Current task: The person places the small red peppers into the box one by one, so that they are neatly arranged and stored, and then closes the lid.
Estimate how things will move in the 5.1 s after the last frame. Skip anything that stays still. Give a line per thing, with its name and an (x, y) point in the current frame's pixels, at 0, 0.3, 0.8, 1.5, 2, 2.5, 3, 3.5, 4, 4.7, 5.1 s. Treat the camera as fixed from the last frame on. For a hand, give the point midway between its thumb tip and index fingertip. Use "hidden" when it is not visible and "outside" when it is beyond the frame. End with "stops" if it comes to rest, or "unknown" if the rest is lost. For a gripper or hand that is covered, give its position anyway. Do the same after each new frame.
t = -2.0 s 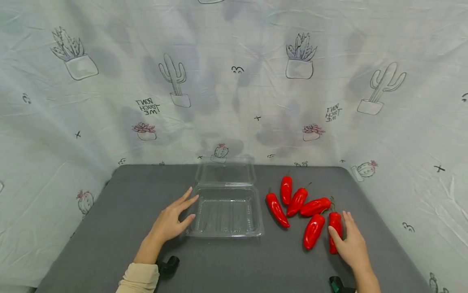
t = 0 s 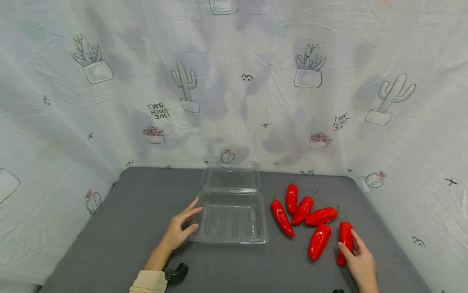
red pepper: (346, 242) (346, 242) (340, 237) (320, 230) (298, 225) (280, 219) (262, 215) (245, 211) (236, 215) (232, 221) (233, 225)
right hand: (346, 238) (347, 237) (341, 232) (318, 226) (295, 219) (277, 215) (259, 210) (242, 208) (233, 213) (226, 219) (225, 226)

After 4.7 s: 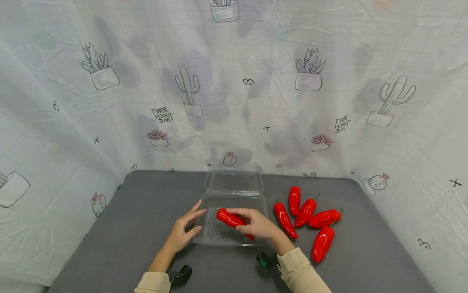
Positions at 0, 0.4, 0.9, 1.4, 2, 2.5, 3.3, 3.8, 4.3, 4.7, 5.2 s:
red pepper: (234, 222) (235, 227) (234, 231) stops
right hand: (228, 221) (227, 228) (227, 232) (225, 236) (225, 234) (225, 225) (234, 208) (256, 208) (287, 216) (308, 222) (323, 230)

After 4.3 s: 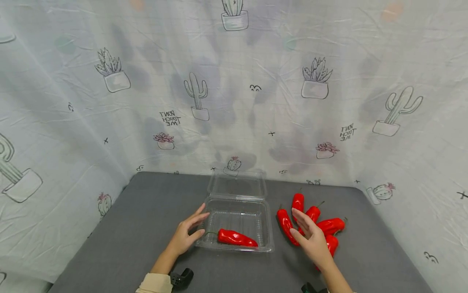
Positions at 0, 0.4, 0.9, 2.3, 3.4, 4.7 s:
red pepper: (330, 247) (330, 247) (330, 247) (330, 252) (334, 252) (317, 245)
right hand: (291, 221) (312, 229) (327, 238) (328, 248) (335, 254) (316, 243)

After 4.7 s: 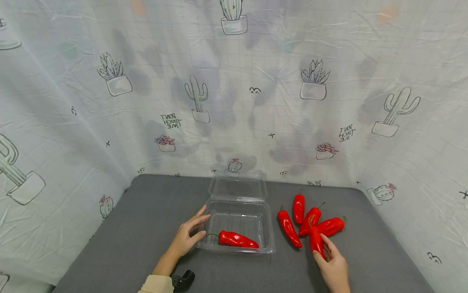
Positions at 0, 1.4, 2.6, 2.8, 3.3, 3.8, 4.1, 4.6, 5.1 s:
red pepper: (317, 244) (271, 218) (242, 221) (241, 223) (240, 227) stops
right hand: (317, 244) (268, 215) (237, 220) (236, 223) (235, 227) stops

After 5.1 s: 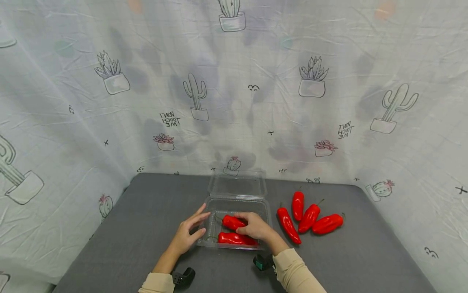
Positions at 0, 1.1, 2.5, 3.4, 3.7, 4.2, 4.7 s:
right hand: (233, 226) (234, 217) (311, 214) (335, 224) (334, 223) (335, 224) (338, 226)

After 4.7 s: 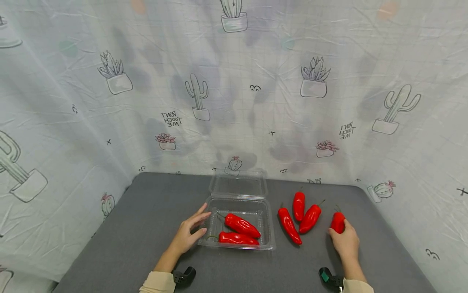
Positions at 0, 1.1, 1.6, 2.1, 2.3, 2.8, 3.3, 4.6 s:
red pepper: (337, 227) (337, 226) (327, 221) (312, 217) (303, 217) (283, 215) (269, 211) (247, 212)
right hand: (339, 226) (340, 226) (329, 221) (312, 216) (304, 216) (282, 214) (268, 209) (242, 211)

